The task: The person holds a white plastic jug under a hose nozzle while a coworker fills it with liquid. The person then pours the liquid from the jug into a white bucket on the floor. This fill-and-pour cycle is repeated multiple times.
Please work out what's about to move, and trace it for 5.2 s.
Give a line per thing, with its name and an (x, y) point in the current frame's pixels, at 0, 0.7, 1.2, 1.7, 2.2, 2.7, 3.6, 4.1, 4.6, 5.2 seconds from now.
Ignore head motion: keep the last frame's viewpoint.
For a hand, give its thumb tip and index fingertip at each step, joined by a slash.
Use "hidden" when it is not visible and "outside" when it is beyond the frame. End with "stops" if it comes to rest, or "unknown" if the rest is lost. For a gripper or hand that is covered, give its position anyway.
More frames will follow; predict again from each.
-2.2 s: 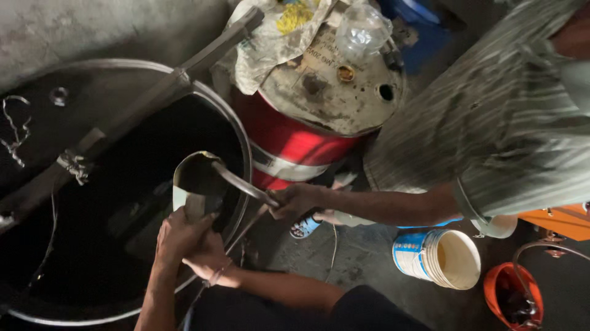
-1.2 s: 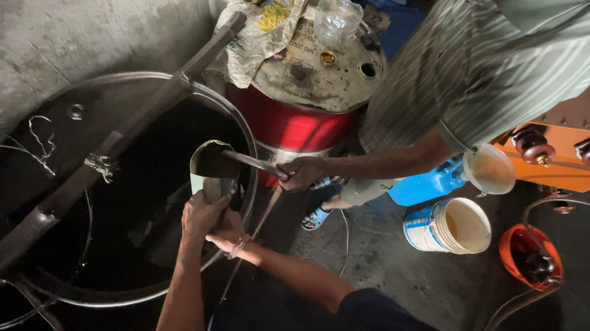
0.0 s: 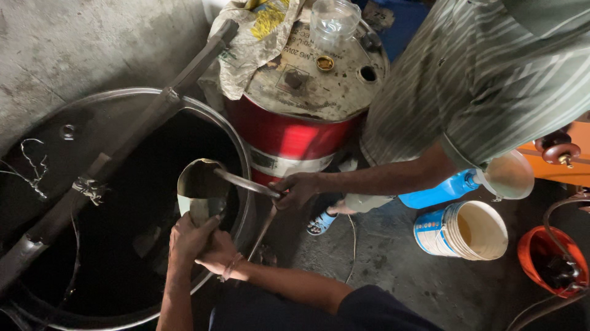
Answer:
white plastic jug: (202, 193) (210, 180) (208, 182) (210, 184) (207, 187) (208, 186) (205, 190) stops
left hand: (218, 218)/(200, 220) (227, 203)/(210, 201) stops
right hand: (189, 254)/(196, 246) (205, 235)/(209, 221) (201, 231)/(207, 224) (205, 234)/(212, 234) (205, 234)/(212, 228) (207, 233)/(212, 232) (202, 235)/(205, 229) (202, 235)/(206, 232) stops

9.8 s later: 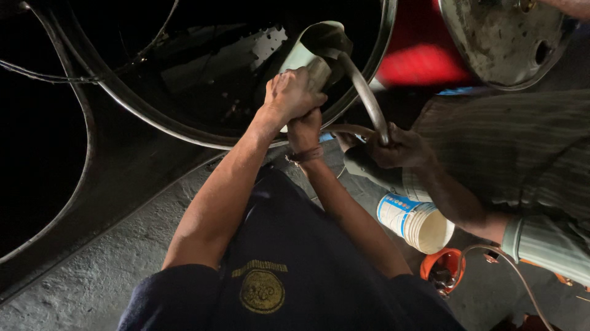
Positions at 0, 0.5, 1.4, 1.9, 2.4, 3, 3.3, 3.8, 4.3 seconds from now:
white plastic jug: (312, 63) (270, 62) (290, 60) (302, 57) (299, 52) (297, 53) stops
left hand: (323, 99)/(303, 84) (290, 104)/(280, 98) (296, 98)/(309, 95) (310, 92)/(291, 74) (311, 88)/(293, 76) stops
right hand: (284, 106)/(285, 104) (227, 119)/(228, 116) (244, 113)/(248, 106) (271, 96)/(271, 96) (273, 93)/(274, 90) (269, 96)/(268, 96) (271, 95)/(270, 93) stops

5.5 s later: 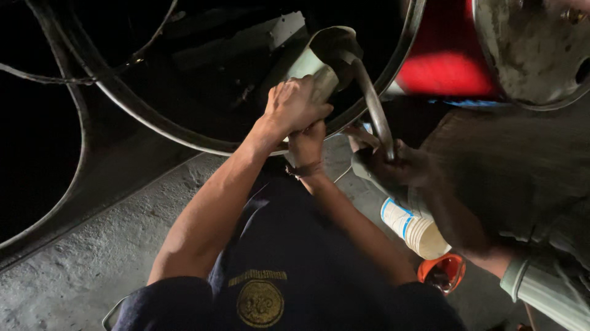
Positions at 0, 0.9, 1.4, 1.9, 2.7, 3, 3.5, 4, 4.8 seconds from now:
left hand: (328, 110)/(308, 94) (329, 109)/(314, 92) (329, 109)/(313, 92) (331, 109)/(311, 91) (330, 105)/(310, 83) (328, 103)/(307, 81) (325, 102)/(307, 84) (327, 105)/(309, 86) (330, 105)/(309, 93)

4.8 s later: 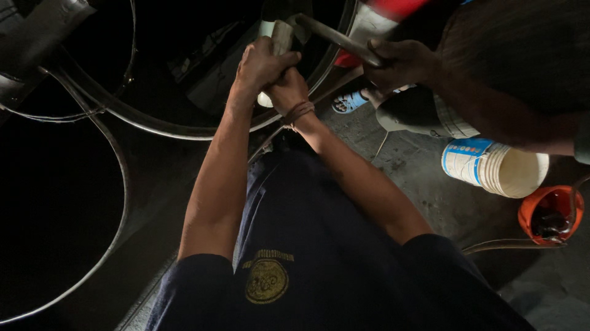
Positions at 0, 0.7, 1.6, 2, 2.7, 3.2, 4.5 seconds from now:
white plastic jug: (278, 38) (281, 29) (278, 28) stops

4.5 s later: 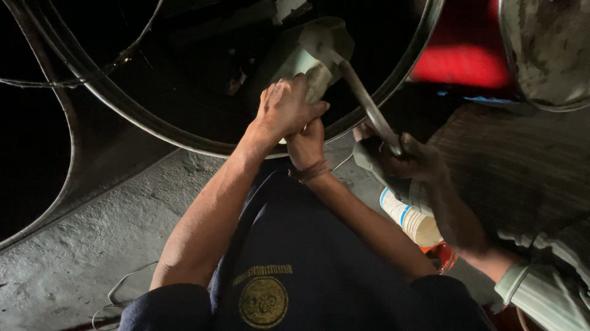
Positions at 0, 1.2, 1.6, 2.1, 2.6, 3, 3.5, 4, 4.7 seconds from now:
white plastic jug: (310, 69) (309, 71) (312, 72) (313, 75) (313, 83) (311, 82) (312, 82) (310, 84) (305, 82)
left hand: (324, 106)/(301, 92) (322, 109)/(302, 93) (324, 110)/(302, 93) (322, 110)/(303, 93) (323, 111)/(304, 91) (321, 109)/(300, 92) (321, 108)/(298, 93) (319, 110)/(298, 93) (313, 114)/(294, 92)
right hand: (280, 119)/(280, 115) (278, 120)/(280, 113) (278, 118)/(281, 113) (276, 116)/(283, 107) (275, 117)/(278, 112) (273, 119)/(282, 112) (271, 117)/(281, 112) (272, 119)/(281, 111) (268, 118)/(277, 103)

